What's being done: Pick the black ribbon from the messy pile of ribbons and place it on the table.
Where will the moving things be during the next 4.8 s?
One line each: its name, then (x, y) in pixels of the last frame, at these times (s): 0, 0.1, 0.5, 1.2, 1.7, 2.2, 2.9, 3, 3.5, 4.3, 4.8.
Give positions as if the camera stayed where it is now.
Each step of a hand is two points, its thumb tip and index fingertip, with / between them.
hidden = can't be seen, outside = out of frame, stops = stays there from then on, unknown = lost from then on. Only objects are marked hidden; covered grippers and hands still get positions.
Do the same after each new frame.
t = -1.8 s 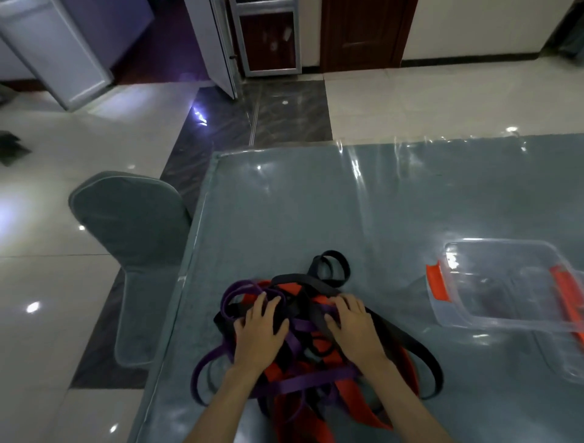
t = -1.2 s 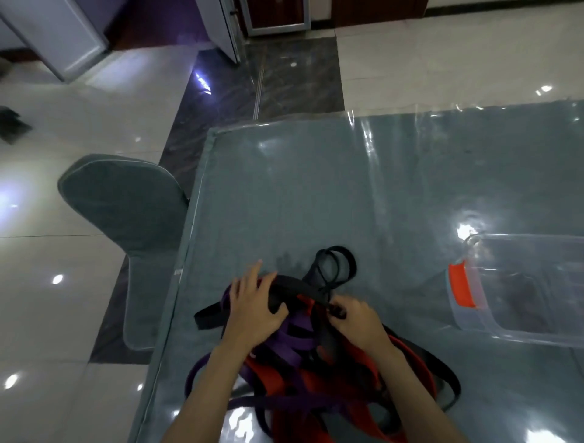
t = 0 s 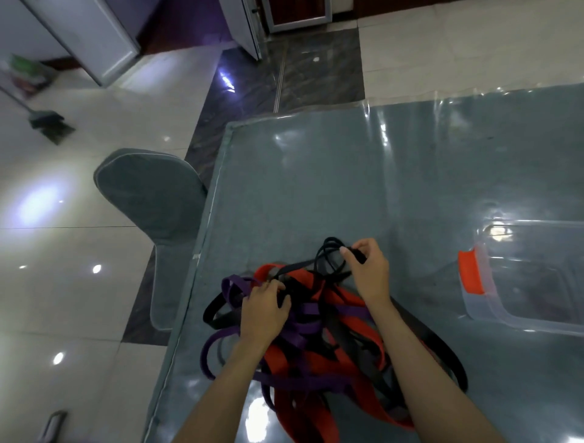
wide black ribbon: (333, 324) (334, 327) (329, 312) (310, 360) (283, 407) (292, 424) (302, 435) (311, 436) (321, 425) (326, 415) (290, 271)
purple ribbon: (290, 329) (290, 329) (290, 329) (290, 329) (290, 329) (290, 329) (290, 329) (290, 329) (279, 325) (283, 333) (286, 353)
thin black ribbon: (330, 258) (332, 258) (339, 285) stops
left hand: (289, 295)/(282, 285) (306, 288)/(292, 283) (327, 307)/(308, 294) (317, 382)/(314, 358) (241, 380)/(250, 384) (252, 356)/(242, 340) (200, 386)/(201, 368) (208, 382)/(205, 366) (240, 340)/(227, 325) (238, 320)/(237, 304) (272, 330)/(265, 342)
right hand: (343, 249)/(352, 252) (345, 247)/(351, 249) (366, 286)/(364, 281) (353, 323)/(333, 315) outside/(296, 426) (327, 423)/(321, 428) (293, 407)/(303, 382) (303, 401)/(314, 390) (332, 399)/(336, 399) (341, 338)/(337, 340) (275, 309)/(271, 285)

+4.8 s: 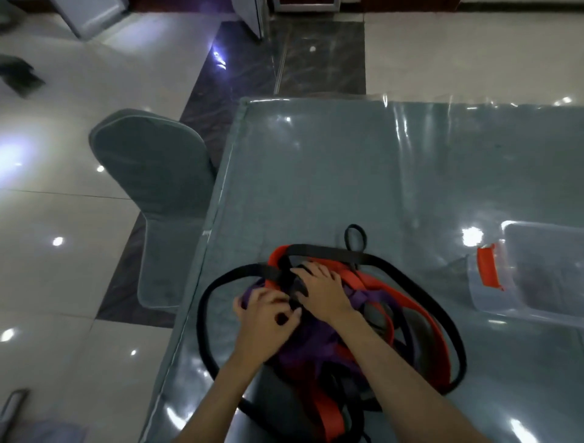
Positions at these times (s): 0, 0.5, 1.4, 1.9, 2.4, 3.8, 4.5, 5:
wide black ribbon: (315, 254) (314, 250) (353, 297) (334, 411) (291, 425) (307, 428) (303, 429) (423, 382)
purple ribbon: (310, 333) (325, 314) stops
left hand: (299, 310)/(289, 322) (283, 262)/(277, 257) (261, 307)/(262, 299) (331, 423)/(330, 400) (267, 396)/(266, 395) (288, 419)/(276, 415) outside outside/(438, 426)
right hand: (297, 290)/(292, 267) (339, 269)/(334, 256) (480, 330)/(486, 335) (360, 405)/(363, 400) (337, 415)/(344, 393) outside (327, 431)/(319, 428) outside/(477, 415)

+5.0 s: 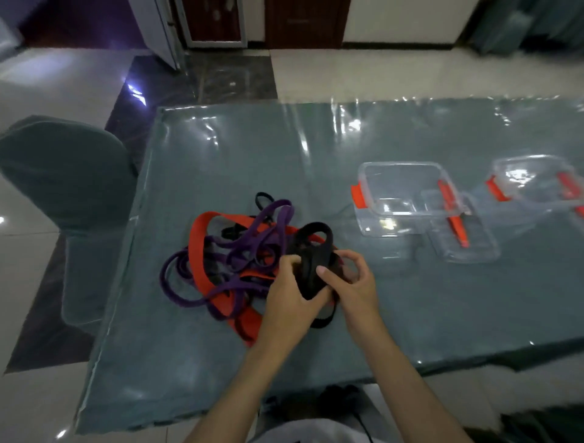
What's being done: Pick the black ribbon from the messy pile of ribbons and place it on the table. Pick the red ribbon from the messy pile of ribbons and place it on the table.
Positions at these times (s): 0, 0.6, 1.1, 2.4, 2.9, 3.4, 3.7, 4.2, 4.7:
wide black ribbon: (313, 267) (496, 265) (551, 255) (514, 248) (514, 248) (514, 248) (514, 248) hidden hidden
red ribbon: (233, 274) (233, 274) (233, 274) (233, 274) (233, 274) (233, 274) (254, 274) (250, 271) (248, 267)
left hand: (332, 286)/(307, 263) (467, 284)/(464, 273) (492, 267)/(485, 259) (367, 288)/(366, 281) (257, 305)/(248, 280) (216, 297)/(211, 297) (231, 289)/(217, 289) (218, 273)/(215, 285) (230, 297)/(212, 284)
right hand: (318, 269)/(332, 254) (541, 262)/(559, 253) (581, 253)/outside (408, 286)/(413, 282) (295, 285)/(302, 263) (309, 275)/(312, 276) (292, 279)/(293, 278) (264, 267)/(259, 264) (258, 268)/(253, 265)

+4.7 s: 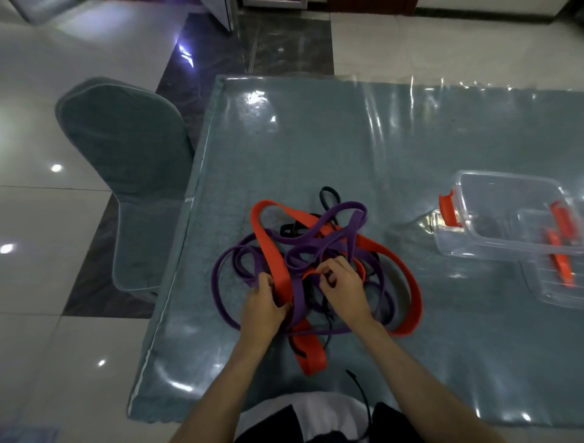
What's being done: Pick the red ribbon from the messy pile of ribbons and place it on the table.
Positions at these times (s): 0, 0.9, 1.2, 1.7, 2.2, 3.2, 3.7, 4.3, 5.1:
red ribbon: (310, 274) (322, 279) (321, 282) (322, 281) (322, 280) (315, 274) (310, 283) (316, 293) (312, 273)
purple ribbon: (306, 256) (304, 260) (307, 265) (309, 260) (309, 260) (309, 260) (309, 260) (307, 261) (317, 236)
thin black ribbon: (310, 222) (310, 222) (310, 222) (310, 300) (315, 321) (314, 308) (314, 293) stops
left hand: (289, 305)/(272, 289) (284, 305)/(274, 299) (261, 307)/(270, 308) (296, 298)/(278, 296) (292, 290)/(283, 294) (283, 272)/(269, 273) (294, 318)/(273, 305) (277, 273)/(271, 269) (313, 238)/(307, 232)
right hand: (324, 280)/(320, 276) (315, 304)/(302, 291) (300, 316)/(295, 297) (311, 322)/(307, 315) (313, 355)/(319, 323) (324, 336)/(327, 327) (336, 306)/(333, 304) (370, 278)/(369, 274) (377, 278)/(390, 273)

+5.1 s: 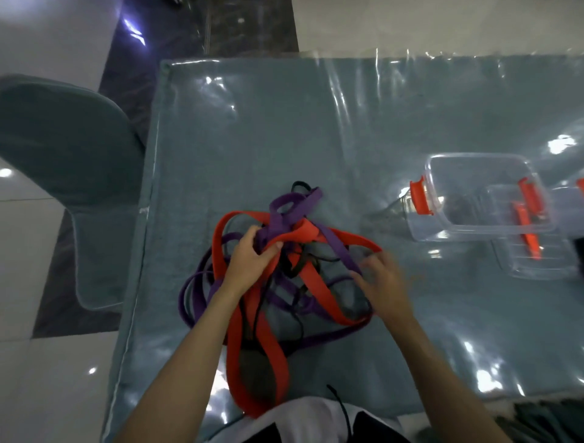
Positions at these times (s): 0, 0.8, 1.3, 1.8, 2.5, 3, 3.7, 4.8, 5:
red ribbon: (287, 274) (273, 309) (300, 345) (301, 392) (306, 333) (289, 358) (309, 336) (291, 429) (291, 429)
purple ribbon: (283, 247) (268, 287) (254, 355) stops
thin black ribbon: (287, 279) (287, 279) (287, 279) (287, 279) (292, 291) (283, 298) (305, 303) (299, 317) (305, 304)
left hand: (282, 244)/(275, 237) (256, 238)/(244, 231) (266, 275)/(244, 247) (260, 297)/(258, 294) (301, 334)/(284, 330) (262, 320)/(252, 304) (302, 309)/(292, 297) (303, 283)/(308, 275) (311, 317)/(310, 305)
right hand: (352, 276)/(365, 269) (314, 298)/(316, 291) (346, 310)/(353, 313) (371, 280)/(377, 284) (333, 321)/(340, 309) (317, 335)/(311, 331) (329, 330)/(341, 327) (312, 303)/(304, 297) (330, 271)/(308, 278)

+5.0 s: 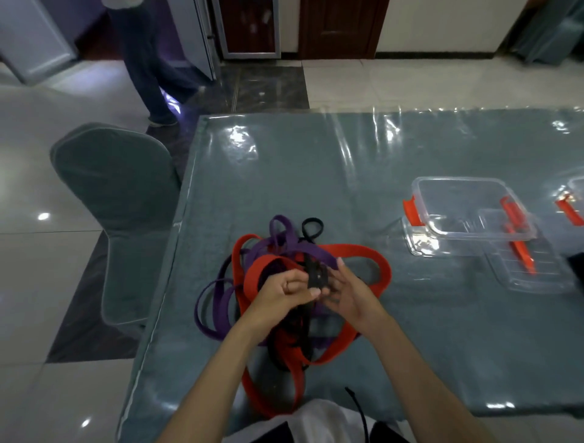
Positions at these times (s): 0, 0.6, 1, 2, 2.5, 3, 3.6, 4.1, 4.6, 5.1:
red ribbon: (301, 338) (301, 338) (301, 338) (301, 338) (302, 309) (304, 313) (304, 313) (304, 313) (306, 305) (314, 306)
purple ribbon: (265, 260) (265, 260) (265, 260) (265, 260) (287, 260) (288, 268) (293, 274) (290, 273) (291, 276) (290, 279)
thin black ribbon: (312, 283) (308, 292) (300, 298) (303, 310) (287, 313) (288, 308) (293, 314) (298, 307) (299, 300) (295, 313)
left hand: (317, 294)/(316, 287) (305, 270)/(306, 259) (294, 283)/(309, 265) (308, 254)/(308, 284) (294, 266)/(286, 274) (282, 241)/(277, 238) (287, 244)/(282, 234) (295, 258)/(296, 251) (295, 247)/(297, 243) (287, 246)/(283, 236)
right hand: (334, 261)/(316, 271) (308, 286)/(307, 281) (333, 259)/(336, 238) (308, 300)/(311, 286) (363, 247)/(358, 247) (348, 270)/(343, 267) (394, 268)/(400, 265) (394, 263)/(390, 259) (374, 258)/(378, 257) (376, 260)/(401, 271)

